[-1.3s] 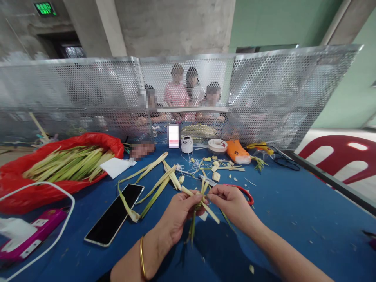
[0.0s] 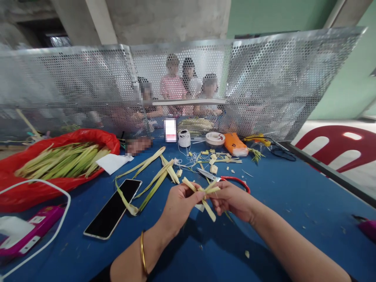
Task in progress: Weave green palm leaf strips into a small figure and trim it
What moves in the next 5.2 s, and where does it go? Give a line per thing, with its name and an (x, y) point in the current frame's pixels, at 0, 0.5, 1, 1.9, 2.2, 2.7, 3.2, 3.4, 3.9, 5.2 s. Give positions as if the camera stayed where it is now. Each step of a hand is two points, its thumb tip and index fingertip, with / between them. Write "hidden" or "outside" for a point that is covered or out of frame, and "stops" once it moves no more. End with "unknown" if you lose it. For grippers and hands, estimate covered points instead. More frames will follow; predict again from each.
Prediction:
woven palm leaf figure: (203, 196) (190, 188) (191, 186) (207, 203) (203, 199) (195, 195) (184, 189) (194, 194) (198, 200) (206, 200)
short white string: hidden hidden hidden (214, 195) (210, 187) hidden hidden hidden hidden hidden
left hand: (206, 192)/(203, 192) (197, 184)/(194, 183) (196, 183)/(192, 183) (212, 205)/(210, 205) (209, 196)/(204, 194) (201, 187)/(199, 189) (188, 178)/(188, 181) (199, 183)/(199, 184) (206, 191)/(203, 192) (212, 200)/(206, 197)
right hand: (205, 192)/(208, 198) (204, 194)/(202, 202) (204, 196)/(202, 205) (211, 181)/(212, 183) (216, 174)/(219, 176) (208, 190)/(210, 194) (223, 172)/(226, 180) (211, 184)/(218, 192) (206, 193)/(209, 197) (205, 191)/(210, 196)

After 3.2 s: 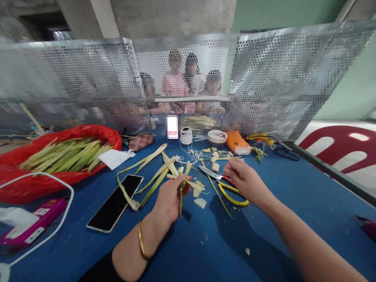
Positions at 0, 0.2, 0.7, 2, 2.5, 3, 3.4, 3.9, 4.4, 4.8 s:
woven palm leaf figure: (186, 186) (195, 191) (199, 197) (208, 197) (194, 184) (203, 193) (204, 193) (207, 199) (207, 199) (197, 190)
left hand: (189, 174)/(190, 178) (200, 180)/(201, 181) (208, 188)/(205, 189) (213, 197)/(208, 194) (200, 182)/(196, 182) (213, 195)/(209, 195) (208, 198)/(210, 197) (209, 201)/(217, 202) (214, 202)/(213, 199) (205, 185)/(201, 182)
right hand: (225, 170)/(228, 178) (213, 181)/(219, 189) (208, 190)/(211, 195) (206, 188)/(211, 194) (205, 192)/(203, 200) (210, 185)/(207, 192) (209, 184)/(209, 191) (209, 191)/(210, 196) (215, 170)/(218, 178) (203, 187)/(205, 191)

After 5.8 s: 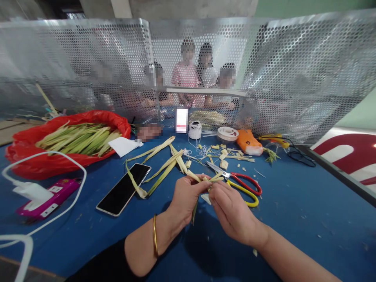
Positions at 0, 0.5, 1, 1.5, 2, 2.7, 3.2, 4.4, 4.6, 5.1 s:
woven palm leaf figure: (203, 183) (215, 198) (216, 191) (204, 183) (217, 199) (201, 182) (201, 184) (208, 191) (213, 185) (213, 189)
left hand: (215, 184)/(211, 180) (226, 203)/(224, 197) (225, 192)/(219, 188) (209, 182)/(205, 179) (225, 208)/(222, 203) (214, 179)/(209, 179) (217, 183)/(212, 183) (214, 180)/(208, 181) (202, 180)/(199, 165) (213, 193)/(218, 187)
right hand: (213, 200)/(210, 209) (221, 179)/(224, 188) (220, 177)/(222, 181) (211, 191)/(209, 199) (218, 181)/(221, 187) (213, 190)/(213, 199) (211, 196)/(212, 207) (211, 182)/(214, 187) (217, 176)/(222, 182) (217, 181)/(217, 187)

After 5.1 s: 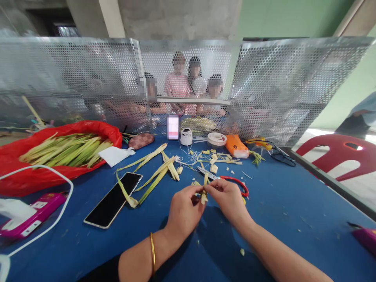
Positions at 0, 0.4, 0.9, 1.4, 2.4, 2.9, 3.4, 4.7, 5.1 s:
woven palm leaf figure: (203, 193) (201, 206) (198, 209) (197, 211) (195, 213) (195, 212) (197, 211) stops
short white string: hidden hidden (204, 220) (201, 222) (203, 200) (201, 194) (204, 199) hidden hidden
left hand: (203, 198)/(207, 192) (207, 205)/(205, 202) (200, 212)/(198, 209) (198, 210)/(199, 208) (201, 195)/(199, 200) (202, 201)/(202, 207) (205, 199)/(202, 203) (195, 197)/(198, 201) (200, 197)/(198, 201)
right hand: (206, 185)/(206, 192) (209, 204)/(204, 205) (207, 208)/(200, 209) (204, 208)/(200, 209) (210, 206)/(208, 208) (201, 191)/(205, 198) (204, 192)/(205, 192) (205, 200)/(198, 195) (205, 200)/(197, 198)

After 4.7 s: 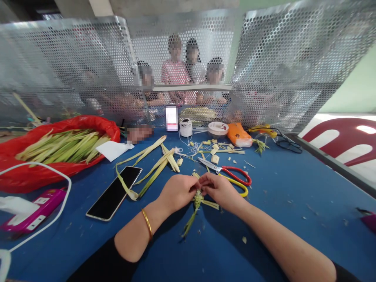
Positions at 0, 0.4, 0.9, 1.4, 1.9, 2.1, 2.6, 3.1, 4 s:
left hand: (195, 189)/(198, 192) (200, 188)/(199, 192) (198, 184)/(198, 188) (195, 189)/(196, 191) (195, 191)/(194, 193) (195, 192)/(192, 193) (203, 186)/(197, 187) (196, 190)/(197, 191) (204, 193)/(206, 193)
right hand: (206, 190)/(198, 186) (205, 191)/(197, 189) (203, 183)/(205, 186) (204, 183)/(208, 185) (200, 183)/(206, 187) (204, 189)/(206, 191) (207, 188)/(207, 192) (208, 191)/(208, 194) (200, 183)/(202, 187)

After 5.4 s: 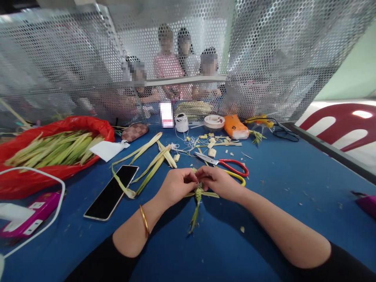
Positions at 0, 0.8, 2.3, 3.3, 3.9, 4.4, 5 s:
woven palm leaf figure: (198, 193) (198, 190) (201, 193) (194, 170) (174, 157) (168, 153) (165, 151)
red and yellow scissors: (222, 164) (222, 164) (222, 164) (222, 164) (216, 166) (209, 162) (207, 176)
left hand: (198, 185)/(197, 185) (195, 179)/(195, 182) (196, 182)/(195, 183) (200, 171)/(202, 171) (172, 161)/(177, 151) (164, 157)/(168, 145) (160, 153)/(161, 143)
right hand: (203, 181)/(196, 180) (201, 180)/(199, 181) (205, 183)/(202, 183) (199, 162)/(202, 170) (231, 173)/(220, 161) (210, 170)/(203, 159) (214, 154)/(191, 175)

